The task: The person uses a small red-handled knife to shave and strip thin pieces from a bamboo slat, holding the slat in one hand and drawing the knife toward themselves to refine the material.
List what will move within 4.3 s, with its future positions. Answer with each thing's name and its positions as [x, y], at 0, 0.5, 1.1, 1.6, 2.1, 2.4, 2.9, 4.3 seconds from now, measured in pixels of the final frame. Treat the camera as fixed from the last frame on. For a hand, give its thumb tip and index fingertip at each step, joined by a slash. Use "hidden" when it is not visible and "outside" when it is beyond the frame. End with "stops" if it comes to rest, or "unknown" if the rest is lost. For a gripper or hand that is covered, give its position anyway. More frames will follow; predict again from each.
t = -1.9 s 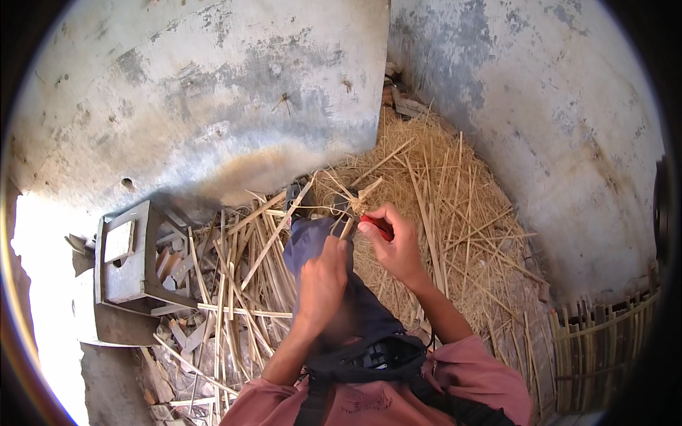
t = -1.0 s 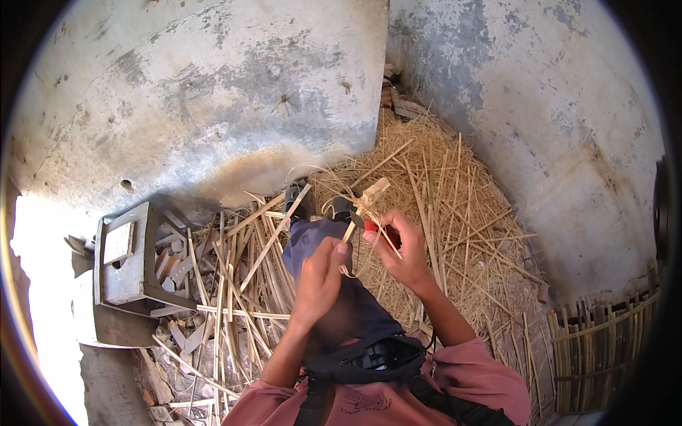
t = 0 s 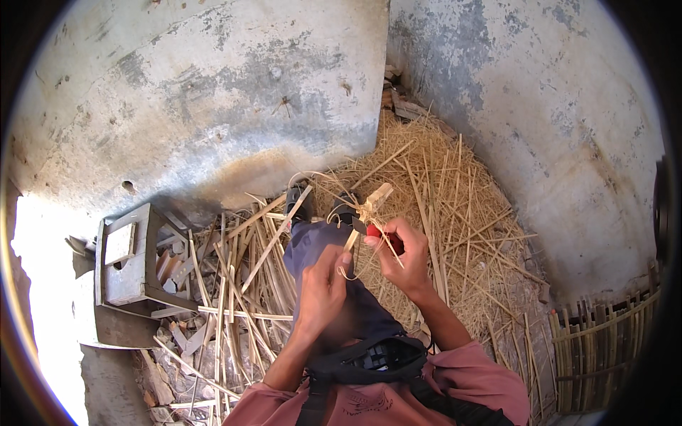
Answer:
red-handled utility knife: [374, 231] [374, 231] [372, 276] [392, 253] [386, 233] stops
right hand: [366, 237]/[378, 232] [378, 232]/[374, 234] [367, 285]/[366, 274] [385, 262]/[380, 253] [377, 239]/[381, 228] [374, 239]/[380, 228] [371, 236]/[377, 230] [378, 240]/[375, 228]

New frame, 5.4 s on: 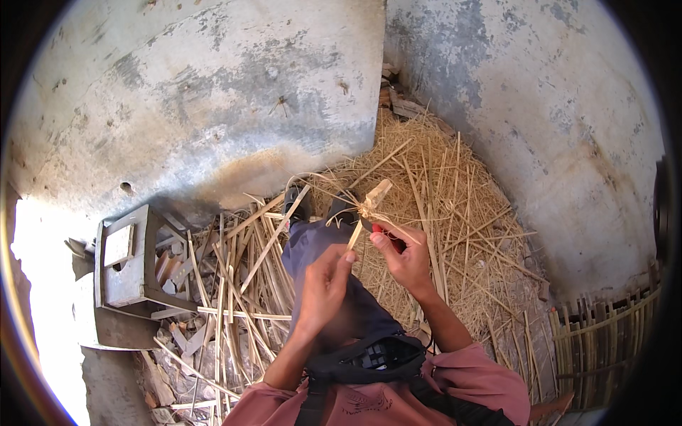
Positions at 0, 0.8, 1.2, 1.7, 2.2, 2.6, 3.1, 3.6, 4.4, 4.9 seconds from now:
left hand: [351, 255]/[354, 258] [344, 258]/[345, 259] [343, 254]/[339, 259] [349, 257]/[347, 259] [349, 260]/[347, 258] [346, 258]/[346, 264] [340, 254]/[348, 266] [341, 252]/[348, 263] [343, 255]/[334, 252] [344, 256]/[336, 248]
right hand: [371, 235]/[373, 223] [365, 237]/[368, 223] [370, 234]/[362, 228] [373, 239]/[372, 226] [368, 237]/[372, 227] [380, 226]/[373, 229] [376, 222]/[370, 229] [386, 222]/[368, 243] [372, 242]/[376, 232] [372, 238]/[376, 227]

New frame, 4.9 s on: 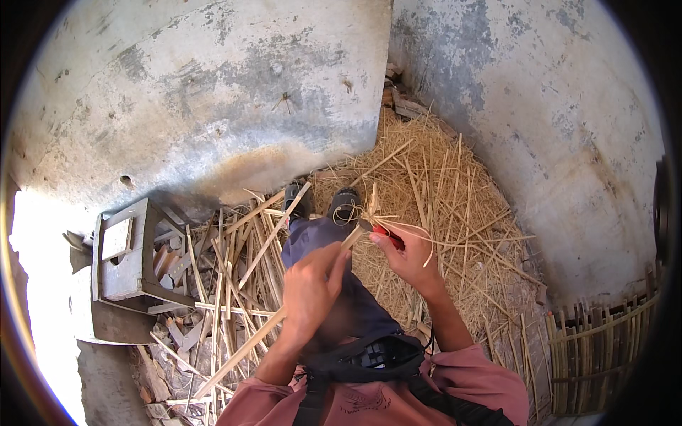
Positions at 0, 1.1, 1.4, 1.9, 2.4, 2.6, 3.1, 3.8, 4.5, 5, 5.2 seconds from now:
red-handled utility knife: [384, 232] [389, 245] [380, 244] [388, 233] [386, 231] [382, 236] [380, 231] [381, 225] [448, 204] [432, 223] [394, 240]
bamboo slat with frayed end: [348, 242] [352, 239] [350, 234] [353, 238] [352, 240] [348, 238] [352, 241] [352, 242] [333, 240] [346, 241] [345, 247]
left hand: [345, 253]/[337, 246] [347, 250]/[344, 234] [345, 246]/[342, 230] [349, 250]/[343, 239] [348, 252]/[342, 240] [345, 248]/[339, 238] [350, 252]/[343, 244] [350, 254]/[344, 247] [332, 250]/[325, 243] [336, 252]/[337, 245] [344, 255]/[346, 250]
right hand: [373, 236]/[377, 225] [392, 240]/[373, 249] [381, 245]/[368, 246] [383, 239]/[384, 235] [389, 229]/[377, 240] [377, 240]/[380, 238] [375, 235]/[379, 231] [375, 229]/[380, 223] [446, 199]/[440, 195] [411, 227]/[419, 195] [387, 243]/[373, 223]

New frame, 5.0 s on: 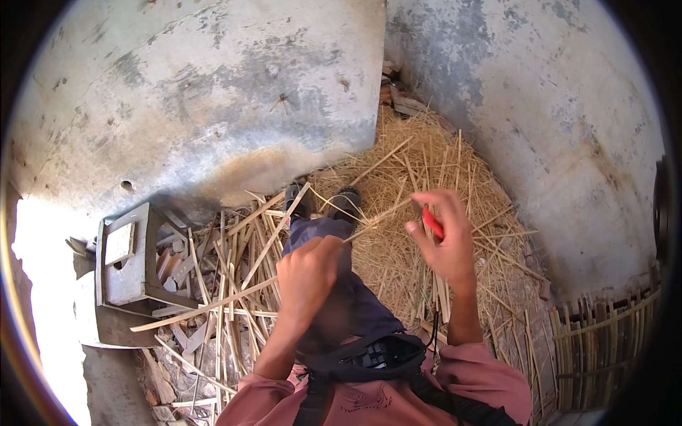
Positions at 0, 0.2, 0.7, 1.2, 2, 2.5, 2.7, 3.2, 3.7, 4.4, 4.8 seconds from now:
red-handled utility knife: [430, 220] [393, 239] [405, 234] [418, 233] [426, 239] [389, 230] [390, 229] [388, 228] [381, 230] [449, 201] [421, 227]
bamboo slat with frayed end: [345, 241] [344, 246] [355, 239] [357, 251] [344, 241] [354, 240] [356, 241] [357, 243] [354, 245] [337, 244] [350, 248]
left hand: [335, 251]/[336, 245] [343, 254]/[345, 249] [350, 251]/[349, 240] [345, 259]/[345, 245] [343, 247]/[340, 241] [347, 252]/[352, 237] [351, 254]/[358, 239] [353, 259]/[355, 242] [350, 264]/[351, 245] [329, 255]/[339, 248] [342, 257]/[354, 253]
right hand: [410, 225]/[417, 193] [386, 242]/[371, 222] [381, 231]/[384, 212] [390, 233]/[382, 218] [407, 242]/[410, 218] [383, 237]/[382, 228] [382, 236]/[384, 228] [377, 233]/[382, 223] [371, 235]/[377, 224] [433, 201]/[430, 190] [399, 220]/[394, 196]

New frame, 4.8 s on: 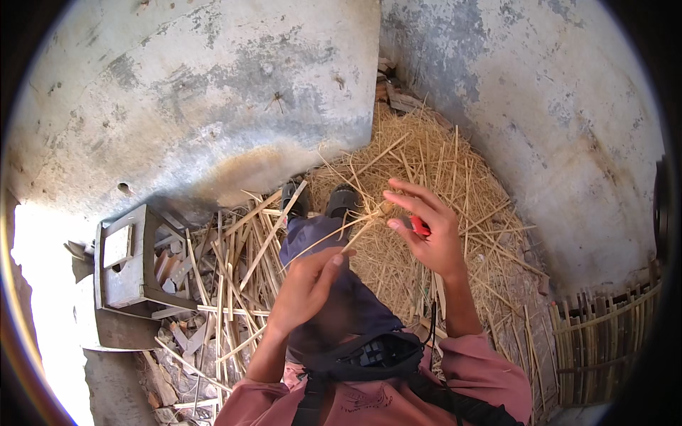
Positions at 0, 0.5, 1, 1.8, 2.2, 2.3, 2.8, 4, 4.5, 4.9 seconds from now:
red-handled utility knife: [419, 225] [422, 226] [404, 225] [428, 222] [428, 225] [432, 225] [447, 232] [401, 245] [384, 240] [390, 235]
bamboo slat with frayed end: [347, 246] [343, 242] [348, 244] [342, 242] [338, 242] [341, 245] [329, 241] [332, 236] [340, 238] [349, 243]
left hand: [340, 256]/[351, 252] [335, 252]/[348, 250] [338, 253]/[357, 259] [337, 251]/[339, 238] [331, 253]/[329, 238] [332, 254]/[331, 240] [321, 250]/[323, 241] [325, 245]/[328, 232] [339, 247]/[334, 235] [347, 253]/[343, 242]
right hand: [396, 218]/[391, 193] [385, 221]/[391, 211] [389, 226]/[384, 219] [390, 220]/[396, 218] [389, 225]/[395, 223] [393, 223]/[399, 214] [417, 238]/[418, 215] [380, 250]/[388, 205] [376, 246]/[387, 233] [379, 244]/[394, 237]

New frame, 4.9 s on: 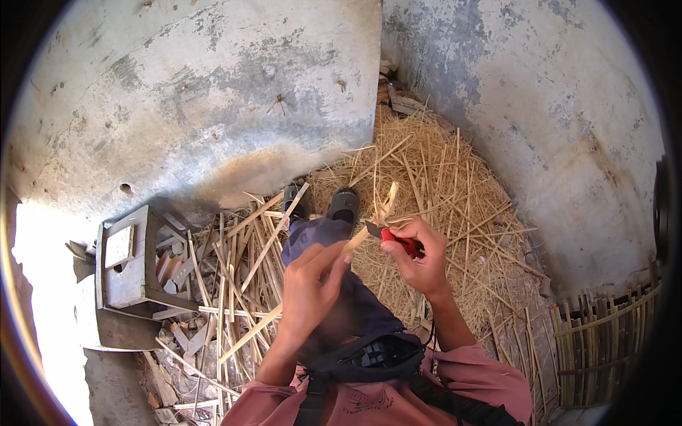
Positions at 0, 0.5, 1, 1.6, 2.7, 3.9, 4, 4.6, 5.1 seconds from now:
right hand: [380, 246]/[394, 239] [387, 246]/[396, 234] [389, 245]/[393, 232] [386, 247]/[392, 232] [382, 239]/[385, 232] [387, 240]/[393, 237] [387, 239]/[392, 236] [393, 236]/[394, 237] [386, 231]/[386, 232]

